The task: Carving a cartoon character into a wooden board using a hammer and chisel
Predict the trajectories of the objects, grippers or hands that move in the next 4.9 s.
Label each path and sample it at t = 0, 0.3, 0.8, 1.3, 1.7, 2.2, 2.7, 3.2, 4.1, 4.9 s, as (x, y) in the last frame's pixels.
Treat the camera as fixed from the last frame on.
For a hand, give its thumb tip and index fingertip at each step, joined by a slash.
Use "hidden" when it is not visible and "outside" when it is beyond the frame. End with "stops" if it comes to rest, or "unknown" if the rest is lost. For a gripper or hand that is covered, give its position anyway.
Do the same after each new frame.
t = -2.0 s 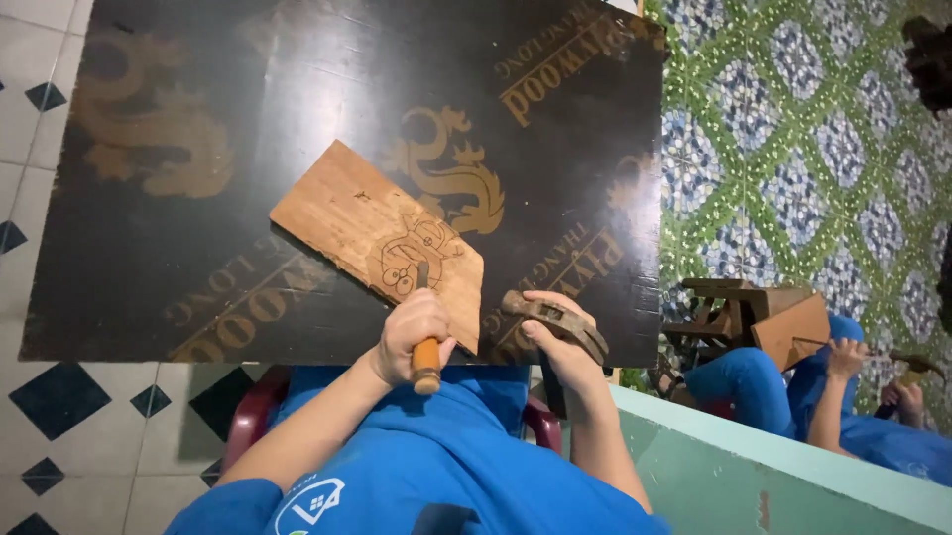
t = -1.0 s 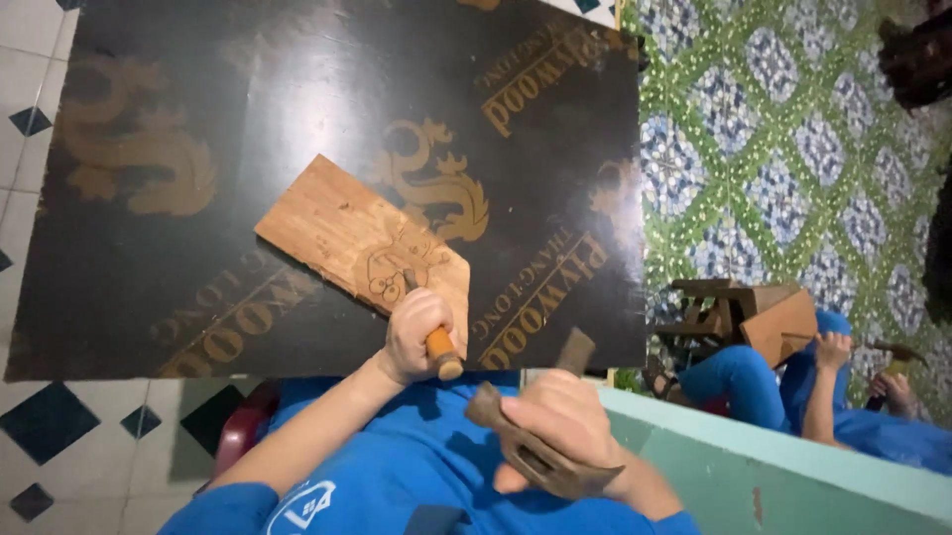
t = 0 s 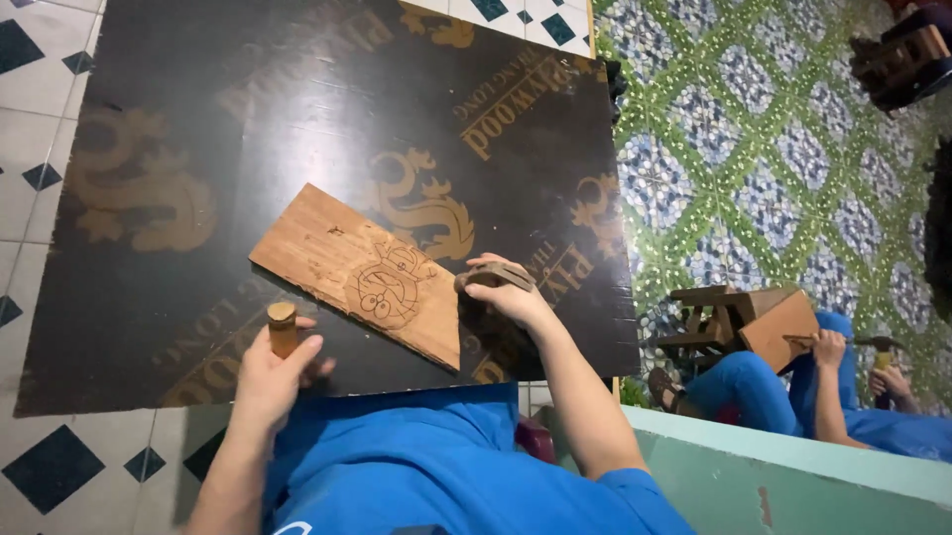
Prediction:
wooden board with cartoon drawing: (361, 273) (356, 273) (361, 271) (373, 273) (407, 273) stops
chisel with orange wooden handle: (284, 339) (311, 329) (300, 319) (301, 278) (361, 204) (419, 223) (357, 230) (397, 370) (437, 359) (442, 350)
rusty claw hammer: (497, 281) (494, 280) (493, 289) (485, 294) (471, 348) (399, 365) (486, 389) (541, 318) (545, 333) (529, 346)
left hand: (319, 342)/(313, 328) (346, 325)/(337, 310) (336, 314)/(326, 296) (339, 280)/(332, 272) (386, 226)/(370, 217) (435, 240)/(428, 225) (409, 222)/(398, 212) (430, 380)/(422, 367) (455, 364)/(458, 375) (471, 362)/(462, 357)
right hand: (462, 294)/(467, 265) (463, 297)/(463, 270) (468, 296)/(467, 274) (456, 311)/(456, 299) (451, 373)/(442, 351) (375, 403)/(366, 371) (452, 421)/(446, 385) (500, 311)/(513, 336) (519, 334)/(523, 308) (493, 355)/(496, 325)

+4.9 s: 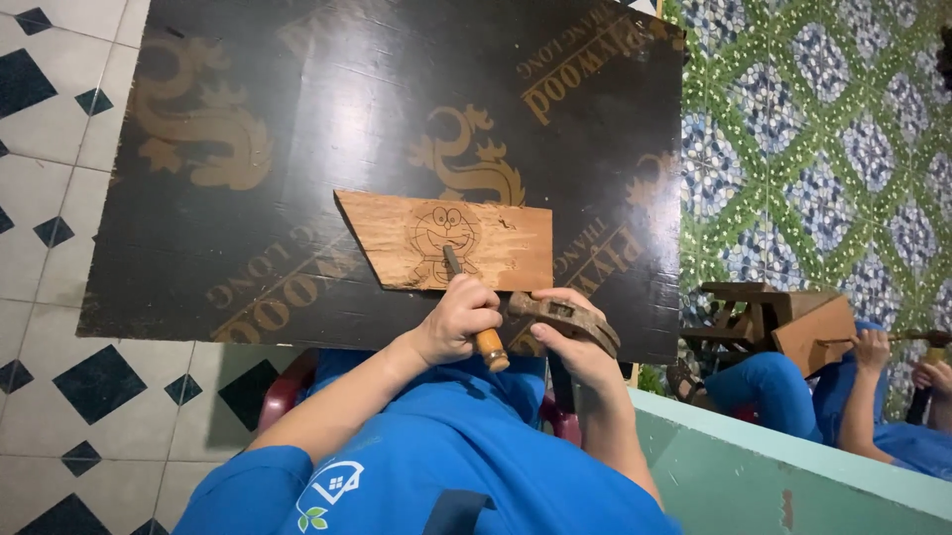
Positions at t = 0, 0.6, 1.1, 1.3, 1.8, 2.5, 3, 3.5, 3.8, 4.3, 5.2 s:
wooden board with cartoon drawing: (451, 242) (451, 242) (451, 242) (451, 242) (451, 242) (451, 242) (451, 242) (451, 242) (451, 242) (429, 237) (447, 255)
chisel with orange wooden handle: (476, 315) (475, 310) (477, 301) (477, 301) (472, 300) (472, 303) (476, 296) (473, 312) (422, 334) (340, 256) (456, 331)
rusty claw hammer: (564, 322) (566, 344) (568, 385) (577, 395) (585, 389) (579, 383) (559, 390) (596, 384) (587, 267) (506, 224) (555, 319)
left hand: (505, 331)/(495, 325) (511, 332)/(498, 321) (511, 314)/(497, 313) (503, 310)/(496, 310) (502, 312)/(488, 308) (497, 311)/(490, 312) (507, 297)/(495, 305) (504, 324)/(491, 321) (453, 332)/(444, 329) (368, 262)/(356, 247) (468, 344)/(472, 351)
right hand: (527, 327)/(532, 297) (525, 353)/(529, 319) (521, 383)/(541, 340) (535, 400)/(562, 356) (540, 399)/(569, 352) (538, 393)/(563, 347) (509, 382)/(529, 346) (542, 386)/(576, 343) (525, 259)/(548, 248) (471, 246)/(484, 201) (515, 338)/(519, 304)

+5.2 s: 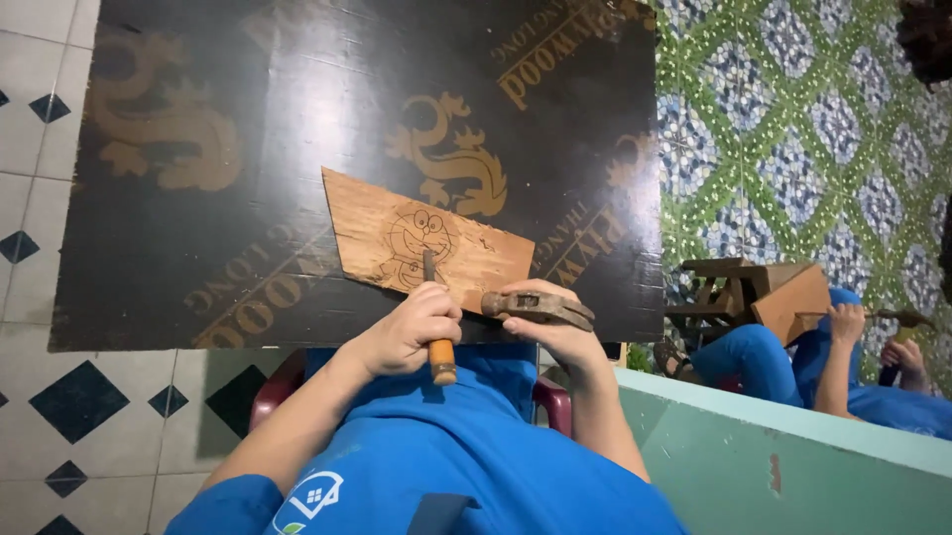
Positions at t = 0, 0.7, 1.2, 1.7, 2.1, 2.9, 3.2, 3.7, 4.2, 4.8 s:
chisel with orange wooden handle: (437, 327) (434, 327) (433, 325) (442, 316) (445, 315) (445, 308) (447, 303) (453, 311) (455, 296) (459, 293)
rusty claw hammer: (537, 309) (540, 330) (542, 333) (528, 383) (532, 392) (526, 407) (521, 392) (577, 360) (551, 393) (546, 367)
left hand: (450, 340)/(455, 346) (445, 336)/(448, 345) (444, 327)/(450, 344) (457, 326)/(465, 337) (466, 329)/(466, 330) (452, 324)/(464, 316) (466, 311)/(470, 320) (476, 321)/(471, 326) (467, 312)/(474, 305) (474, 299)/(479, 300)
right hand: (498, 330)/(501, 296) (502, 350)/(502, 312) (505, 355)/(505, 316) (481, 409)/(480, 350) (482, 407)/(486, 347) (463, 413)/(479, 366) (477, 394)/(470, 350) (536, 366)/(547, 325) (496, 408)/(513, 351) (500, 379)/(512, 330)

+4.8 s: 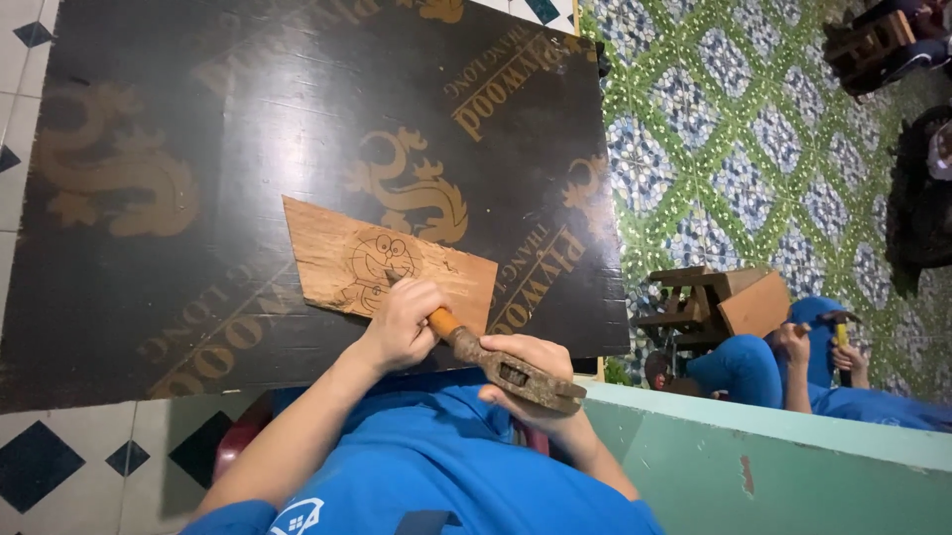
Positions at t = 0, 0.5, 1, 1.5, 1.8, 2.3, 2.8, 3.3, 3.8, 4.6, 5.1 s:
chisel with orange wooden handle: (431, 312) (416, 310) (399, 328) (411, 339) (417, 339) (413, 338) (413, 339) (411, 331) (409, 341) (410, 336) (411, 334)
rusty claw hammer: (518, 376) (540, 368) (540, 363) (559, 352) (555, 348) (549, 350) (524, 392) (501, 420) (500, 401) (511, 394) (504, 406)
left hand: (446, 317)/(451, 317) (448, 318)/(433, 317) (419, 364)/(417, 329) (430, 346)/(427, 339) (436, 345)/(431, 344) (434, 345)/(428, 341) (435, 342)/(431, 341) (435, 332)/(430, 327) (434, 354)/(427, 343) (434, 341)/(428, 339) (439, 340)/(428, 334)
right hand: (475, 392)/(483, 343) (501, 378)/(508, 338) (500, 374)/(506, 334) (520, 360)/(526, 322) (517, 356)/(528, 317) (510, 360)/(518, 319) (480, 421)/(483, 359) (448, 445)/(454, 384) (439, 418)/(467, 394) (462, 419)/(472, 362) (453, 434)/(461, 376)

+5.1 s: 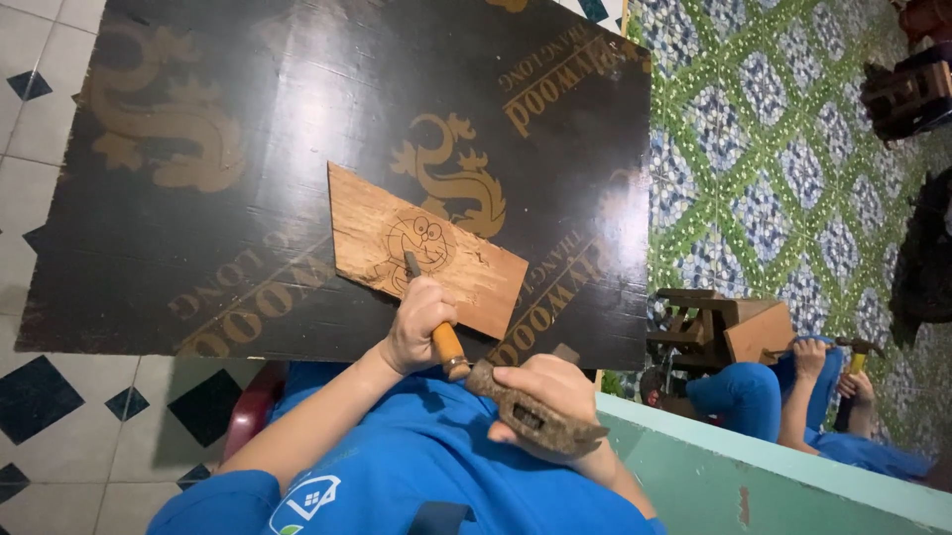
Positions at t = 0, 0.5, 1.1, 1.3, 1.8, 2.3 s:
right hand: (478, 432)/(492, 374) (458, 421)/(474, 372) (489, 414)/(507, 361) (484, 416)/(500, 363) (477, 422)/(490, 367) (477, 423)/(488, 368)

